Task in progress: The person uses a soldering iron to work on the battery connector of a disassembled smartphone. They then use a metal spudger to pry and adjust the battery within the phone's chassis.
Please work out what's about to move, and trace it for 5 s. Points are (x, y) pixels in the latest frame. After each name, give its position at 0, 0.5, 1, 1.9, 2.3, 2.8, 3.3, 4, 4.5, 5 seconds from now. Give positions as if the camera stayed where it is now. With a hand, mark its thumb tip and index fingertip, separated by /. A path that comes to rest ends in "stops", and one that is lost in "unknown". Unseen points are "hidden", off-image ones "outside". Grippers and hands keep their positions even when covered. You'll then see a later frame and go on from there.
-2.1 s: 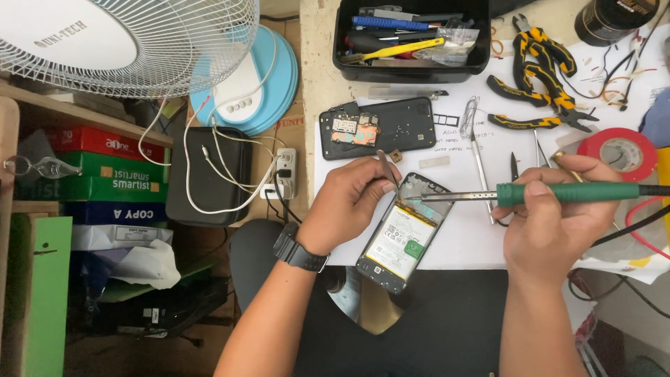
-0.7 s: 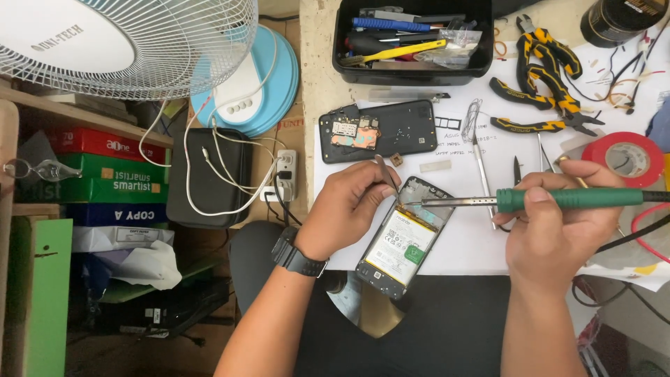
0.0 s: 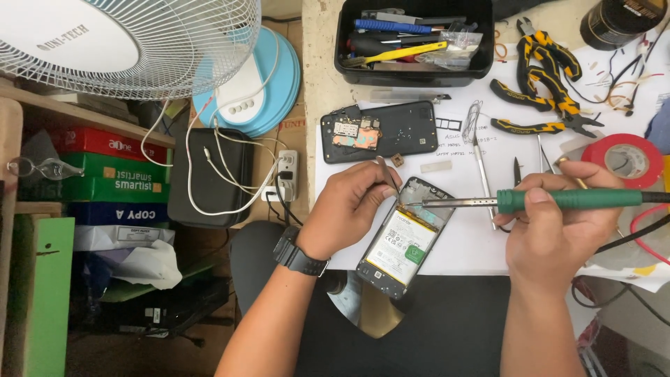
green-handled soldering iron: (518, 200) (519, 201) (520, 201) (521, 200) (522, 200) (521, 200) (525, 200) outside outside outside
metal tweezers: (387, 178) (388, 179) (388, 179) (388, 178) (388, 178) (387, 178) (384, 170) (371, 190) (343, 211) (349, 204)
left hand: (389, 187)/(390, 194) (388, 187)/(393, 192) (387, 187)/(391, 194) (389, 186)/(395, 191) (389, 185)/(393, 192) (388, 186)/(394, 191) (391, 182)/(380, 190) (367, 202)/(367, 189) (341, 217)/(335, 220) (343, 215)/(337, 208)
right hand: (538, 192)/(570, 171) (538, 192)/(570, 171) (539, 192)/(571, 170) (541, 190)/(572, 169) (543, 189)/(571, 169) (540, 191)/(570, 170) (545, 189)/(576, 171) outside outside outside

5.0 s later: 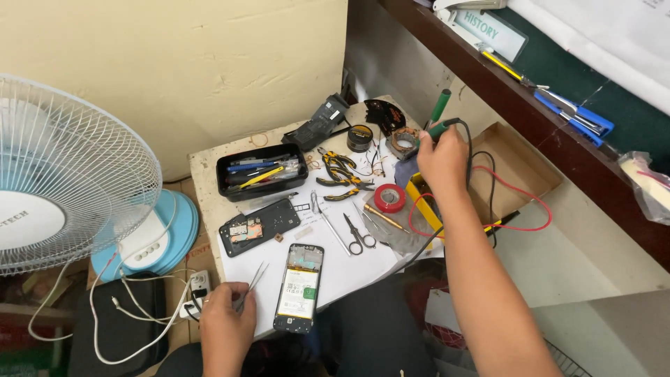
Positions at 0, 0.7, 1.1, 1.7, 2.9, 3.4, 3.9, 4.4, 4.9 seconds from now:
green-handled soldering iron: (435, 131) (421, 139) (421, 139) (421, 139) hidden hidden hidden hidden hidden
silver craft knife (spudger): (334, 231) (334, 231) (333, 230) (340, 250) stops
left hand: (250, 295)/(244, 291) (331, 313)/(290, 276) (318, 329)/(286, 278) (311, 311)/(287, 271) (305, 302)/(294, 266) stops
right hand: (425, 132)/(435, 134) (375, 183)/(386, 162) (336, 236)/(335, 222) (337, 260)/(332, 242) (336, 255)/(349, 238) (336, 255)/(349, 245) stops

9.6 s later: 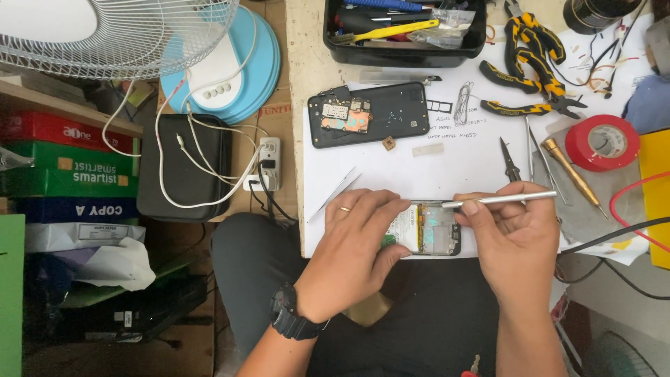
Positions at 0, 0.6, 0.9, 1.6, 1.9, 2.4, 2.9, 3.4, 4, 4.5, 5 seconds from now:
metal tweezers: (335, 194) (335, 194) (335, 194) (335, 194) (335, 194) (335, 194) (335, 194) (335, 194) (335, 194) (350, 195) hidden
silver craft knife (spudger): (492, 200) (492, 200) (495, 199) (501, 243) (495, 243) (491, 242) (490, 241) (499, 237) (490, 181) (482, 172) (482, 172)
left hand: (405, 249)/(406, 204) (405, 249)/(408, 204) (410, 254)/(406, 199) (405, 253)/(399, 205) (406, 252)/(399, 205) (406, 252)/(397, 205) (407, 252)/(396, 204) (406, 252)/(397, 203) (348, 211)/(334, 188) (335, 202)/(335, 200) (425, 237)/(442, 223)
right hand: (471, 200)/(501, 194) (472, 201)/(501, 194) (475, 200)/(504, 195) (472, 233)/(513, 241) (468, 233)/(510, 242) (463, 232)/(503, 240) (461, 232)/(502, 240) (473, 226)/(512, 236) (444, 218)/(487, 166) (480, 212)/(472, 197) (447, 234)/(440, 210)

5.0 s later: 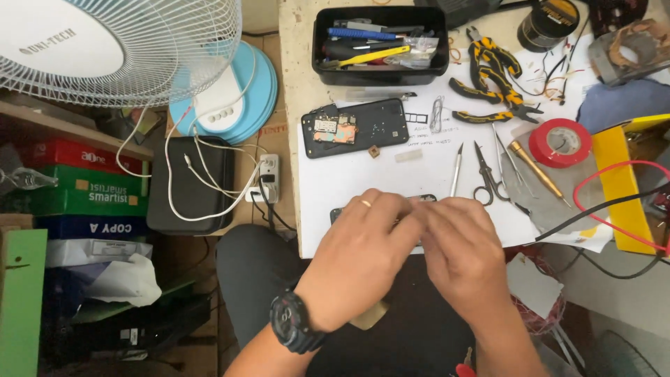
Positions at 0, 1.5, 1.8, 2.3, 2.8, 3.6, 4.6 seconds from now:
left hand: (402, 227)/(415, 214) (386, 242)/(370, 200) stops
right hand: (422, 224)/(415, 204) (419, 211)/(420, 200) stops

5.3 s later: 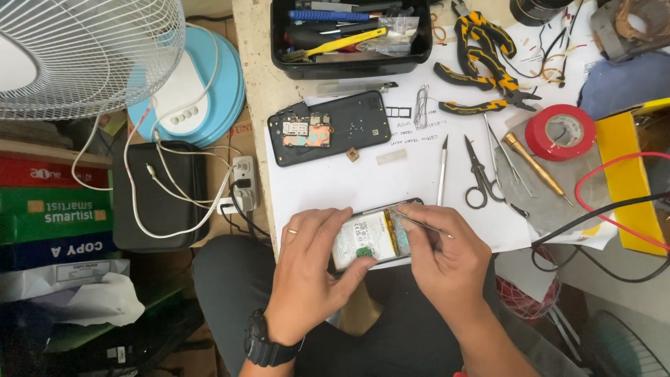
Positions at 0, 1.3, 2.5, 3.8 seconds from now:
metal tweezers: (422, 223) (422, 224) (421, 224) (462, 213)
right hand: (410, 225)/(407, 209) (409, 226)/(407, 210) (408, 226)/(407, 210) (439, 217)/(454, 205)

